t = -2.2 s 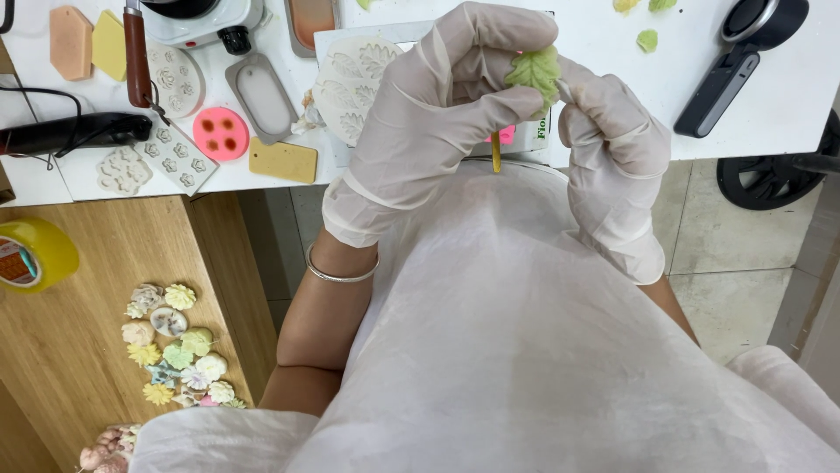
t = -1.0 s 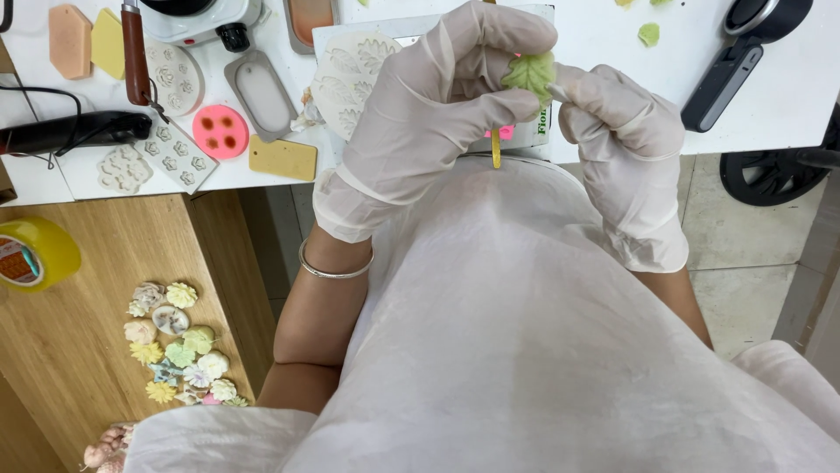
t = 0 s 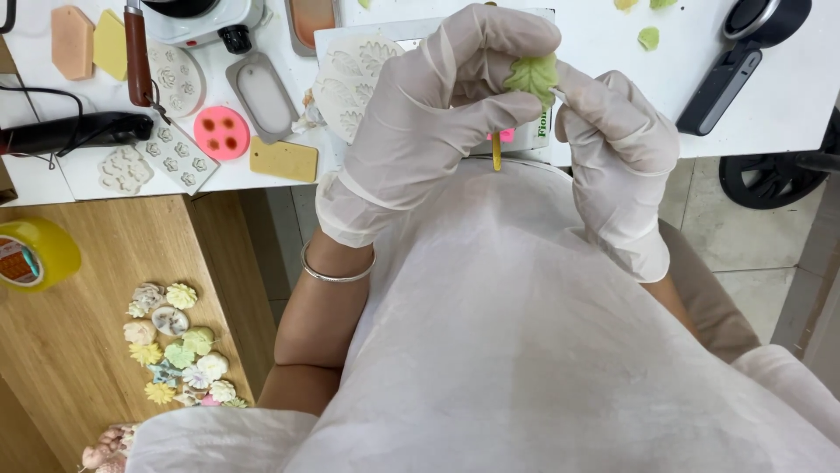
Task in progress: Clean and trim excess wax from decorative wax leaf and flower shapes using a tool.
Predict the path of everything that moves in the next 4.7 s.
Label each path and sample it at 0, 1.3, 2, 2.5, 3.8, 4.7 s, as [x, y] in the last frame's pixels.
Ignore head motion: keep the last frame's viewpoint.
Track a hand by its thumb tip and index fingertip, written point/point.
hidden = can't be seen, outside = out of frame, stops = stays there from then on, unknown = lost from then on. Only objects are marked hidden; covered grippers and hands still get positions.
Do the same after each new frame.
green wax leaf: [534, 76] [502, 56] [538, 65] [548, 69] [541, 84] [543, 95]
orange-handled carving tool with white blade: [562, 96] [578, 110] [592, 109] [587, 113] [570, 158] [571, 157]
left hand: [535, 111]/[538, 54] [503, 94]/[506, 20] [531, 97]/[544, 30] [538, 102]/[549, 35] [538, 109]/[546, 1] [542, 117]/[548, 1]
right hand: [555, 106]/[548, 86] [563, 103]/[558, 79] [558, 103]/[578, 94] [569, 111]/[579, 78] [565, 110]/[558, 85] [563, 116]/[555, 95]

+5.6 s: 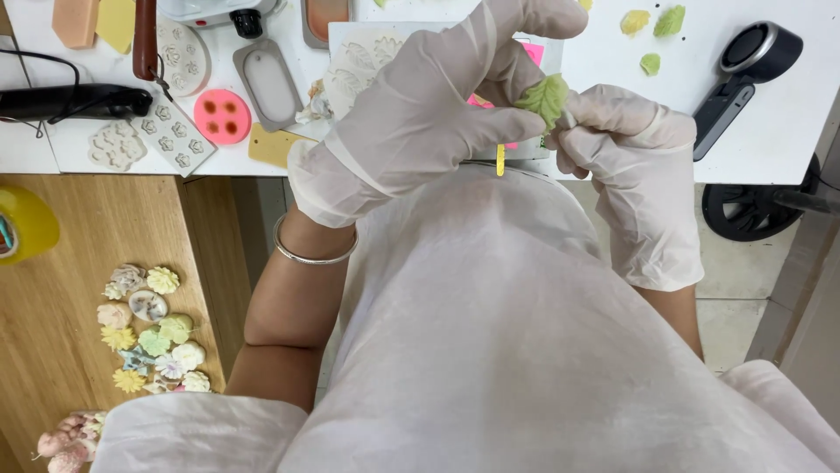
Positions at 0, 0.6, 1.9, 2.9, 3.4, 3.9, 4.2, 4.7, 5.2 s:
green wax leaf: [545, 100] [549, 97] [541, 100] [547, 98] [544, 101] [546, 102] [547, 97] [537, 104] [548, 62]
orange-handled carving tool with white blade: [567, 125] [566, 117] [560, 119] [568, 115] [568, 115] [570, 115] [570, 114] [585, 117] [581, 109]
left hand: [539, 117]/[570, 10] [542, 117]/[584, 14] [537, 122]/[574, 26] [540, 116]/[586, 20] [543, 121]/[587, 21] [542, 124]/[584, 25] [542, 121]/[584, 19] [534, 131]/[573, 45] [529, 77]/[555, 35]
right hand: [563, 128]/[563, 102] [562, 121]/[559, 102] [564, 119]/[556, 96] [571, 117]/[564, 99] [567, 120]/[564, 91] [567, 123]/[565, 97] [569, 122]/[560, 100] [577, 135]/[571, 108] [561, 110]/[570, 72]

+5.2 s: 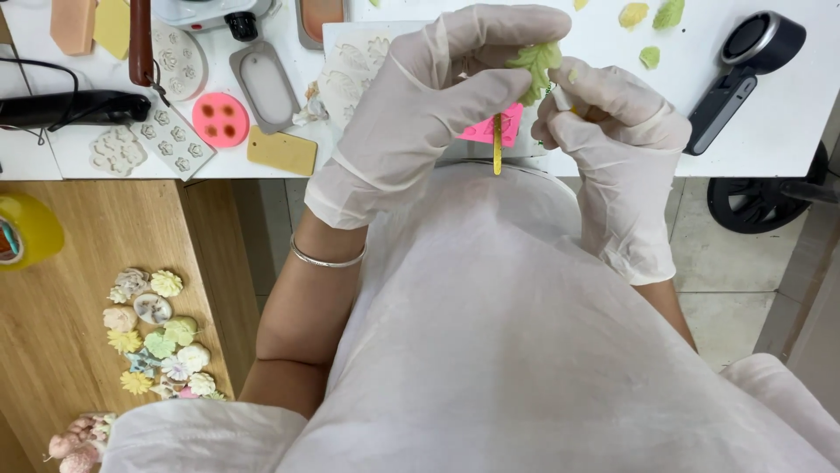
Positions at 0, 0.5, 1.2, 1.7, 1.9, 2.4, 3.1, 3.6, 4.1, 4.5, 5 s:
green wax leaf: [537, 67] [544, 82] [550, 86] [550, 87] [551, 86] [547, 88] [539, 99] [521, 116] [529, 119] [511, 116] [495, 92]
orange-handled carving tool with white blade: [574, 112] [568, 110] [569, 106] [571, 105] [570, 106] [567, 106] [563, 109] [547, 124] [553, 114] [544, 110] [547, 157]
left hand: [518, 83]/[543, 40] [530, 96]/[543, 42] [541, 98]/[546, 57] [536, 101]/[540, 66] [540, 100]/[541, 71] [536, 100]/[543, 69] [529, 106]/[538, 73] [515, 121]/[525, 97] [531, 126]/[542, 95] [511, 116]/[522, 92] [477, 102]/[493, 56]
right hand: [554, 113]/[561, 75] [564, 106]/[557, 64] [558, 100]/[558, 71] [555, 101]/[556, 73] [555, 105]/[556, 71] [554, 104]/[555, 72] [553, 113]/[549, 74] [537, 127]/[537, 99] [542, 116]/[538, 89] [542, 114]/[532, 102] [537, 107]/[517, 89]

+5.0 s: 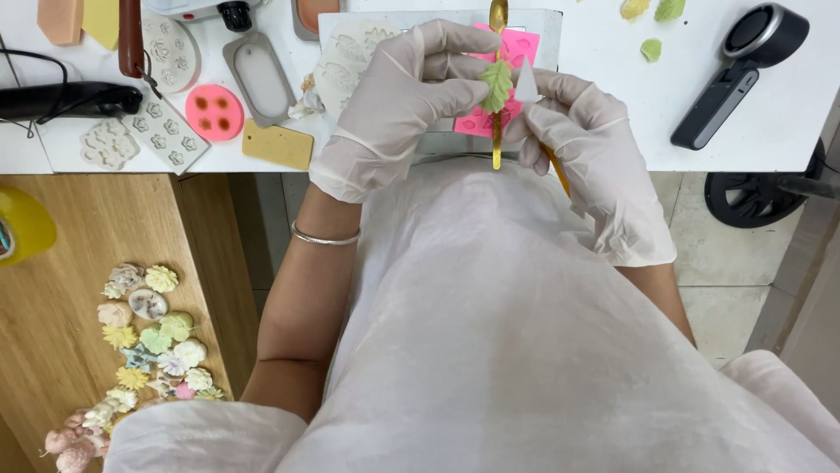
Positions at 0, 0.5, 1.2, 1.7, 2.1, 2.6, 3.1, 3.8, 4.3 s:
green wax leaf: [496, 84] [494, 74] [508, 77] [508, 78] [523, 86] [516, 50] [531, 49] [537, 62] [540, 62]
orange-handled carving tool with white blade: [549, 151] [553, 136] [545, 129] [563, 114] [576, 114] [579, 84] [554, 88] stops
left hand: [478, 94]/[494, 47] [481, 77]/[476, 37] [492, 81]/[498, 51] [500, 86]/[495, 37] [480, 42]/[498, 22] [494, 40]/[510, 9] [497, 36]/[525, 6] [513, 51]/[534, 20] [513, 52]/[532, 25]
right hand: [539, 100]/[518, 81] [520, 90]/[514, 82] [538, 84]/[528, 91] [539, 64]/[531, 82] [556, 61]/[561, 93] [596, 65]/[573, 56] [550, 97]/[547, 58] [546, 98]/[548, 70] [548, 95]/[544, 68]

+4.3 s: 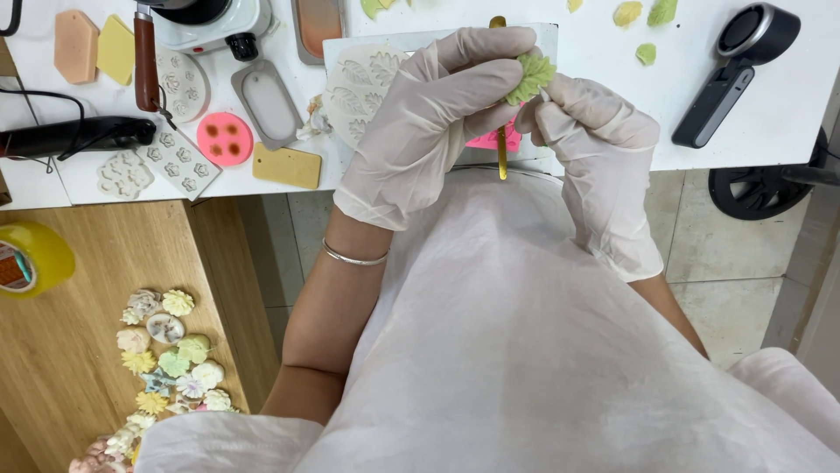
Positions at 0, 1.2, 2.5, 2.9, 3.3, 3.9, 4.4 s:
left hand: [505, 69]/[522, 42] [500, 65]/[525, 44] [492, 62]/[517, 26] [499, 68]/[524, 33] [505, 72]/[531, 36] [498, 66]/[520, 29] [502, 66]/[520, 25]

